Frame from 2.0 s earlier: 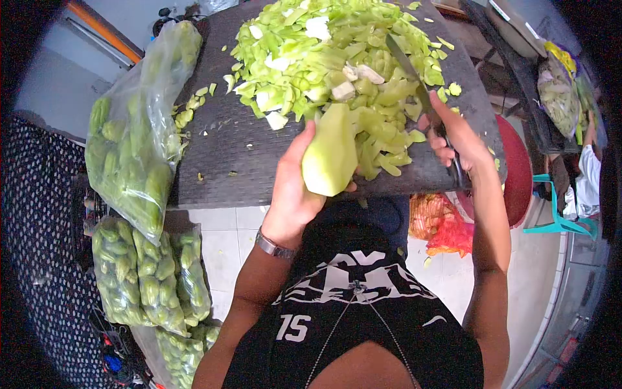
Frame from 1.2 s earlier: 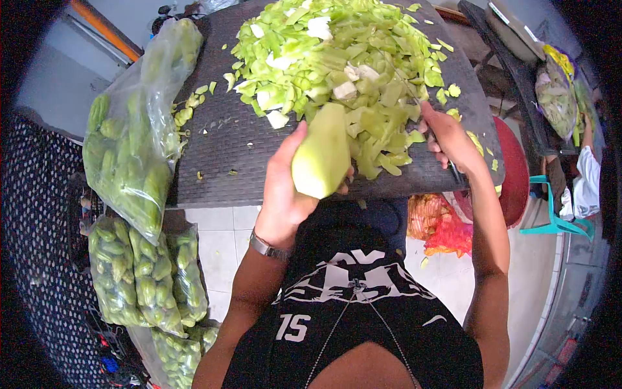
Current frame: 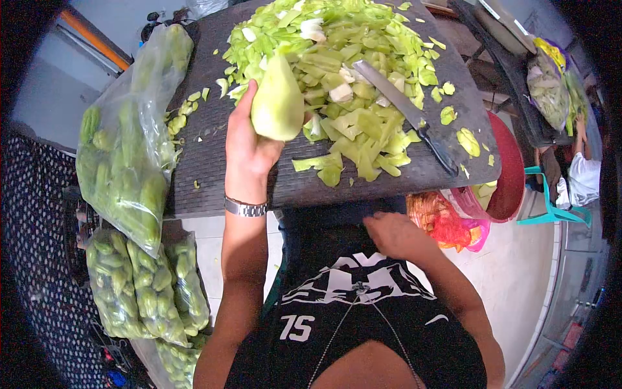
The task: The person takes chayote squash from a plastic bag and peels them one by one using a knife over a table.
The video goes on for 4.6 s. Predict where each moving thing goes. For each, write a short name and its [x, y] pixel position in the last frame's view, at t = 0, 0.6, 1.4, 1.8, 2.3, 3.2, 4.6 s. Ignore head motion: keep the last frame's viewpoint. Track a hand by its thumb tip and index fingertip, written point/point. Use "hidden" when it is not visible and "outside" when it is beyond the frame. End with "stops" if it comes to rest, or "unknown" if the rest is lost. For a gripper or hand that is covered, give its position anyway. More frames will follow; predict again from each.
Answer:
kitchen knife with black handle: [406, 109] [403, 102] [287, 72] [219, 55] [195, 74] [375, 69] [328, 133]
peeled chayote: [278, 99] [269, 142] [297, 179] [243, 157] [225, 165] [306, 136] [326, 139]
pile of chayote peels: [335, 73] [335, 73] [328, 67] [322, 50] [313, 42] [322, 58] [322, 58]
left hand: [249, 83]/[279, 74] [239, 114]/[269, 112] [322, 181]/[312, 145] [270, 157]/[255, 120] [241, 164]/[232, 135] [269, 106]/[308, 102] [282, 113]/[321, 109]
right hand: [373, 234]/[370, 224] [423, 134]/[431, 118] [365, 177]/[413, 123] [301, 133]/[332, 79] [254, 64]/[264, 39] [368, 99]/[369, 104] [348, 181]/[354, 176]

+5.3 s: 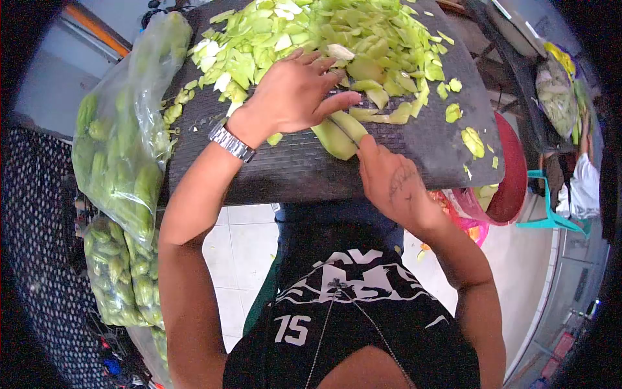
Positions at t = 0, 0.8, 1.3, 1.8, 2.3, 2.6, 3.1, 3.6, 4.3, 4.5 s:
kitchen knife with black handle: [345, 133] [354, 139] [361, 140] [408, 116] [383, 168] [379, 186] [378, 186] [382, 192] [374, 191] [371, 186]
peeled chayote: [338, 132] [347, 121] [319, 131] [330, 130] [320, 111] [318, 111] [327, 115] [339, 129] [327, 118] [328, 121]
left hand: [344, 100]/[340, 77] [356, 121]/[339, 83] [328, 136]/[308, 97] [342, 139]/[325, 117] [280, 89]/[320, 73] [283, 84]/[317, 70] [296, 82]/[332, 77] [329, 88]/[356, 99] [293, 88]/[331, 84] [286, 97]/[328, 89]
right hand: [366, 161]/[369, 156] [378, 148]/[376, 135] [362, 150]/[376, 161] [409, 133]/[400, 135] [391, 200]/[398, 148] [390, 218]/[390, 172] [385, 216]/[386, 169] [397, 217]/[389, 173] [386, 215]/[381, 175] [380, 207]/[376, 167]

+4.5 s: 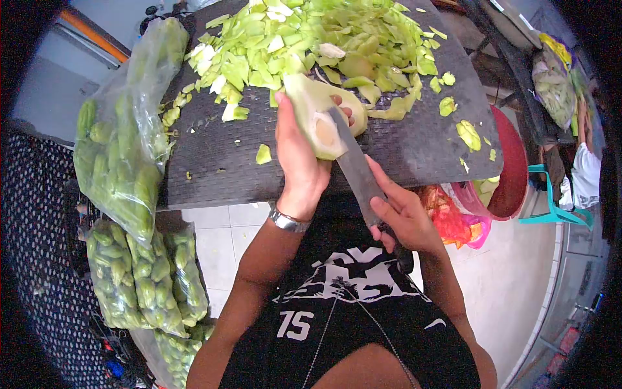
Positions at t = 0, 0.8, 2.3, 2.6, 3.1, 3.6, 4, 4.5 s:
kitchen knife with black handle: [363, 180] [343, 167] [329, 166] [339, 171] [396, 137] [402, 140] [405, 136] [455, 155]
peeled chayote: [317, 117] [286, 108] [273, 121] [275, 115] [299, 88] hidden hidden hidden
peeled chayote half: [353, 112] [353, 112] [353, 112] [353, 112] [353, 112] [353, 112] [356, 111] [429, 116]
left hand: [275, 95]/[316, 86] [247, 89]/[293, 74] [225, 128]/[266, 87] [267, 101]/[271, 81] [289, 65]/[298, 61] [447, 62]/[431, 62] [363, 114]/[322, 93] [413, 126]/[412, 107]
right hand: [372, 200]/[368, 161] [375, 206]/[364, 171] [352, 201]/[347, 166] [362, 191]/[342, 181] [410, 141]/[384, 142] [419, 140]/[391, 137] [421, 141]/[392, 135] [471, 161]/[446, 140]

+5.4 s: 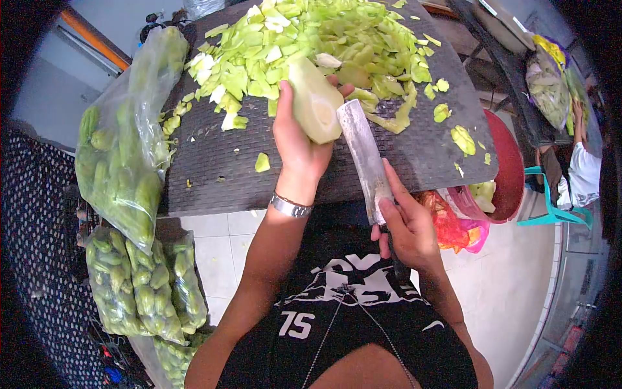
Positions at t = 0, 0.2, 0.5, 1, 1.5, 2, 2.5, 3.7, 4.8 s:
kitchen knife with black handle: [371, 175] [371, 167] [369, 178] [372, 179] [364, 178] [357, 179] [347, 176] [336, 175] [361, 150]
peeled chayote half: [316, 100] [320, 106] [318, 103] [321, 107] [313, 111] [312, 112] [294, 115] [294, 127] [305, 126]
left hand: [279, 84]/[316, 70] [283, 87]/[317, 75] [285, 84]/[321, 73] [295, 83]/[332, 78] [282, 88]/[323, 82] [280, 96]/[315, 86] [257, 98]/[296, 83] [249, 126]/[293, 98] [273, 103]/[296, 96]
right hand: [383, 205]/[385, 168] [383, 198]/[385, 160] [383, 208]/[379, 173] [393, 205]/[382, 169] [383, 201]/[373, 167] [379, 203]/[365, 173] [373, 214]/[366, 181] [364, 213]/[359, 178] [376, 186]/[377, 154]

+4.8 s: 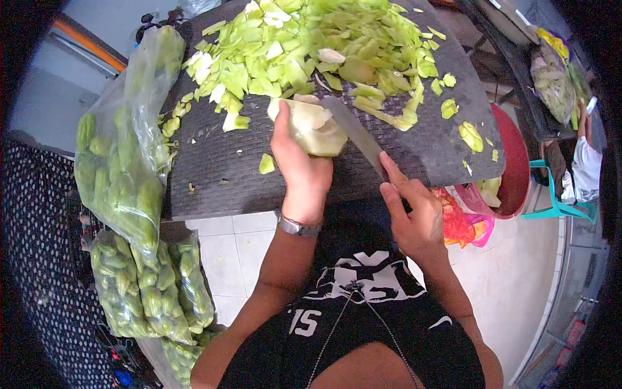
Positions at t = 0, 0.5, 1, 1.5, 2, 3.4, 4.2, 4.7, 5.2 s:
kitchen knife with black handle: [369, 151] [376, 158] [341, 175] [356, 187] [346, 96] [285, 79] [371, 100] [395, 84] [301, 114]
peeled chayote half: [311, 126] [306, 121] [288, 125] [280, 129] [323, 133] [317, 139] [375, 47] hidden hidden
white chayote core piece: [328, 140] [328, 140] [328, 140] [328, 140] [328, 140] [328, 140] [328, 140] [328, 140] [311, 137]
left hand: [277, 103]/[300, 94] [268, 105]/[298, 89] [251, 122]/[274, 96] [259, 136]/[260, 99] [287, 108]/[322, 100] [303, 117]/[315, 111] [379, 61]/[377, 40] [312, 68]/[301, 65] [267, 176]/[263, 160]
right hand: [385, 188]/[386, 155] [390, 197]/[383, 171] [367, 214]/[354, 187] [386, 223]/[371, 198] [343, 159]/[374, 110] [320, 131]/[319, 101] [348, 103]/[353, 96] [370, 110]/[373, 107] [319, 134]/[321, 114]

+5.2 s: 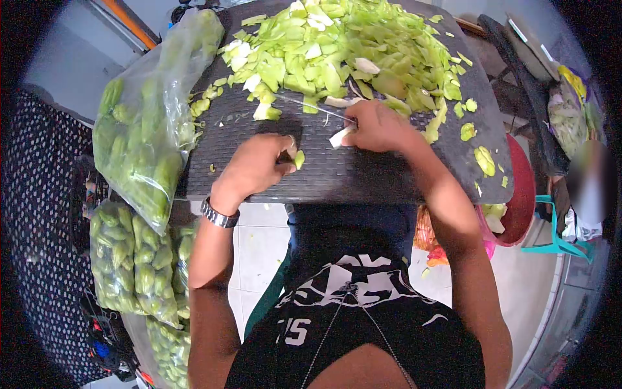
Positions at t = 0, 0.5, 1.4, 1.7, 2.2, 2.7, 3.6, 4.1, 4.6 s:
kitchen knife with black handle: [332, 115] [400, 65] [433, 106] [427, 112] [408, 113] [411, 111] [406, 109] [387, 115] [353, 153]
unpeeled green chayote: hidden hidden hidden hidden hidden hidden [242, 69] [361, 139] [369, 133]
white chayote core piece: [341, 137] [346, 63] stops
left hand: [292, 168]/[292, 152] [305, 159]/[305, 147] [163, 97]/[155, 94] [178, 92]/[176, 88] [174, 94]/[167, 92] [169, 102]/[157, 99] [214, 70]/[229, 64] [388, 163]/[376, 117] [379, 166]/[368, 125]
right hand: [347, 136]/[351, 118] [380, 89]/[387, 94] [416, 119]/[414, 127] [410, 123]/[408, 136] [391, 127]/[391, 138] [393, 134]/[393, 145] [387, 126]/[384, 139] [377, 135]/[388, 98] [378, 184]/[399, 145]

